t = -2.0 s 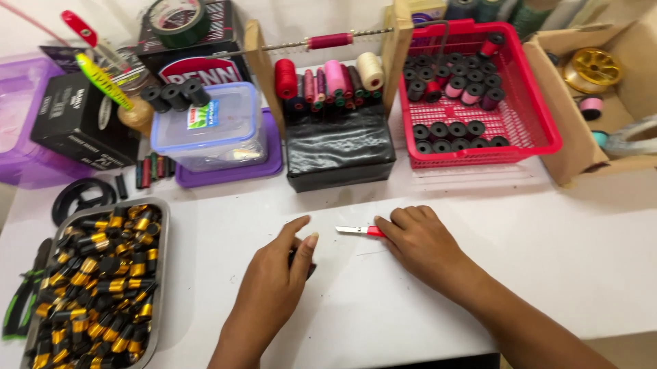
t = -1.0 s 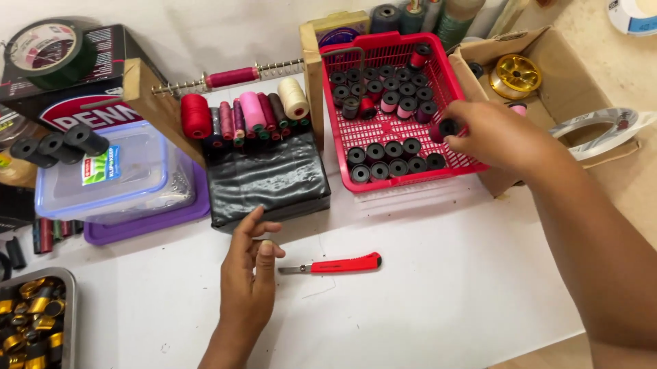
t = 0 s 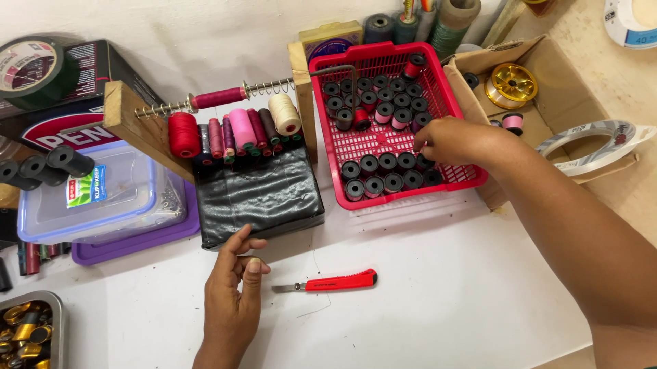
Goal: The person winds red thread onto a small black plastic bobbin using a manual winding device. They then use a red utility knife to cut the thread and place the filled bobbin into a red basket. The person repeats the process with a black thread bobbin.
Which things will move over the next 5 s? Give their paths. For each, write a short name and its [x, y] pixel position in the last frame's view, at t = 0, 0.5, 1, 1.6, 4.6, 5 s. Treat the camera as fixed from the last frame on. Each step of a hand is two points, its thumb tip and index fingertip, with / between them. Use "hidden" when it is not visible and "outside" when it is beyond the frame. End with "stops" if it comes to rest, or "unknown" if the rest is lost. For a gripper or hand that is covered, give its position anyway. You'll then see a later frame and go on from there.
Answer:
black bobbin wound with red thread: [425, 160] hidden hidden hidden [423, 174] [423, 174]
empty black plastic bobbin: [72, 161] [72, 161] [72, 161] [72, 161] [198, 224] [254, 241]
left hand: [254, 260]/[248, 229] [252, 264]/[245, 229] [250, 268]/[243, 232] [246, 271]/[240, 232] [191, 252]/[186, 208] [242, 271]/[242, 212]
right hand: [426, 150]/[417, 154] [374, 156]/[368, 154] [360, 159]/[356, 159] [384, 152]/[381, 151] [461, 263]/[457, 183] [280, 271]/[255, 225]

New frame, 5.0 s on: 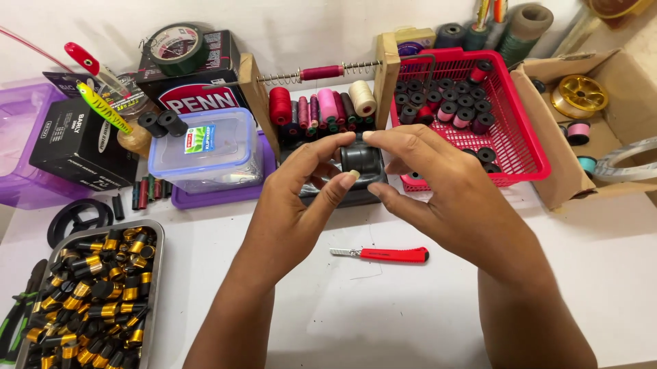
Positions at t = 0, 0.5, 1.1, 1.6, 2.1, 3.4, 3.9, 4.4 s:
empty black plastic bobbin: [360, 158] [364, 174] [366, 177] [364, 175] [527, 110] [355, 181] [352, 205] [359, 205]
left hand: [351, 177]/[353, 137] [362, 186]/[363, 165] [362, 187]/[358, 174] [360, 183]/[360, 173] [299, 180]/[301, 181] [320, 150]/[330, 152] [312, 164]/[321, 165] [329, 174]/[338, 177]
right hand: [376, 186]/[366, 143] [370, 199]/[363, 161] [373, 200]/[369, 162] [369, 194]/[366, 160] [522, 130]/[553, 91] [347, 191]/[338, 173] [341, 217]/[336, 207] [346, 219]/[345, 195]

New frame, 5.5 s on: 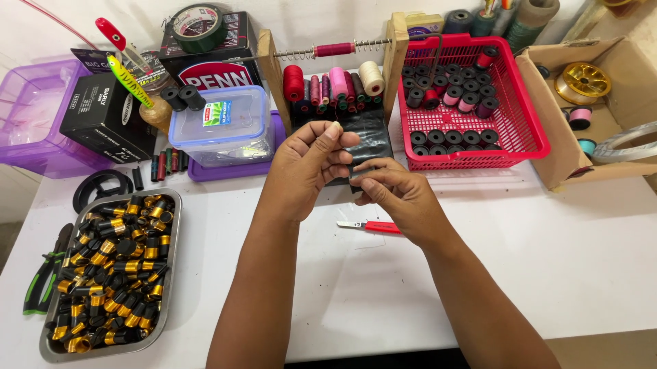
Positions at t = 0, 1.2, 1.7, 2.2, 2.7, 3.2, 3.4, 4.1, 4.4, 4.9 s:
empty black plastic bobbin: [361, 181] [349, 195] [350, 191] [344, 192] [345, 196] stops
left hand: [334, 128]/[341, 132] [341, 182]/[347, 188] [342, 186]/[348, 192] [338, 179]/[345, 184] stops
right hand: [363, 182]/[351, 178] [352, 205]/[336, 194] [359, 203]/[352, 181] [354, 200]/[343, 182] [351, 213]/[344, 189] stops

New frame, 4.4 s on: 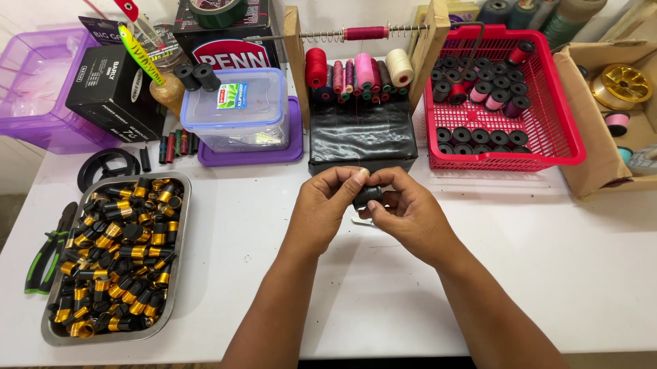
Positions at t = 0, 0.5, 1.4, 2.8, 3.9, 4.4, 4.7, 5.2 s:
empty black plastic bobbin: [368, 197] [366, 197] [369, 203] [395, 201] [442, 158] [429, 158] [418, 164] [391, 174]
left hand: [365, 172]/[371, 180] [364, 172]/[370, 180] [366, 172]/[371, 177] [378, 176]/[381, 151] [407, 207]/[412, 192] [412, 208]/[415, 196] [413, 207]/[413, 198] [393, 194]/[391, 193]
right hand: [370, 210]/[367, 188] [371, 209]/[367, 187] [371, 214]/[371, 192] [397, 211]/[400, 188] [451, 169]/[455, 152] [436, 168]/[439, 153] [421, 171]/[423, 156] [398, 185]/[397, 167]

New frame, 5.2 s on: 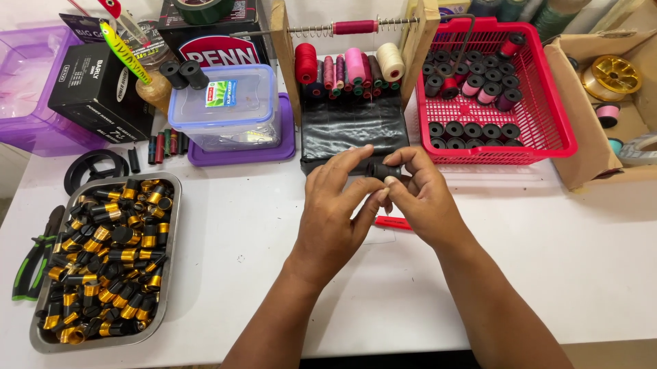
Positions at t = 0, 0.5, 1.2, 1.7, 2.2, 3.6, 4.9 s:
empty black plastic bobbin: [383, 171] [373, 186] [371, 192] [369, 192] [365, 194] [432, 151] [385, 185]
left hand: [384, 192]/[382, 191] [372, 179]/[370, 183] [367, 169]/[370, 178] [365, 172]/[366, 181] [359, 173]/[362, 180] [386, 206]/[394, 189] [382, 174]/[384, 171]
right hand: [390, 182]/[388, 164] [376, 195]/[371, 176] [374, 204]/[373, 182] [374, 202]/[370, 183] [365, 210]/[362, 188] [435, 166]/[440, 146] [384, 194]/[378, 172]

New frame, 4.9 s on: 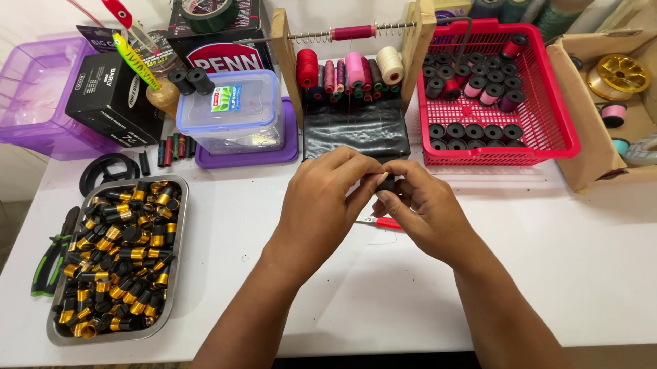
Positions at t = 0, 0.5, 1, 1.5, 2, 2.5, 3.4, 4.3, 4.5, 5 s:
empty black plastic bobbin: [384, 184] [375, 193] [387, 186] [388, 182] [388, 183] [408, 163] [383, 166] [393, 204] stops
left hand: [379, 174]/[381, 170] [374, 168]/[373, 170] [385, 167]/[387, 177] [382, 167]/[385, 180] [377, 163]/[379, 177] [393, 183]/[400, 176] [383, 173]/[389, 176] [400, 209]/[400, 218] stops
right hand: [382, 194]/[377, 172] [379, 207]/[375, 184] [396, 201]/[391, 176] [396, 198]/[402, 175] [395, 198]/[395, 174] [415, 177]/[415, 156] [382, 179]/[395, 156] [391, 214]/[382, 209] [397, 215]/[389, 211] [396, 214]/[393, 210]

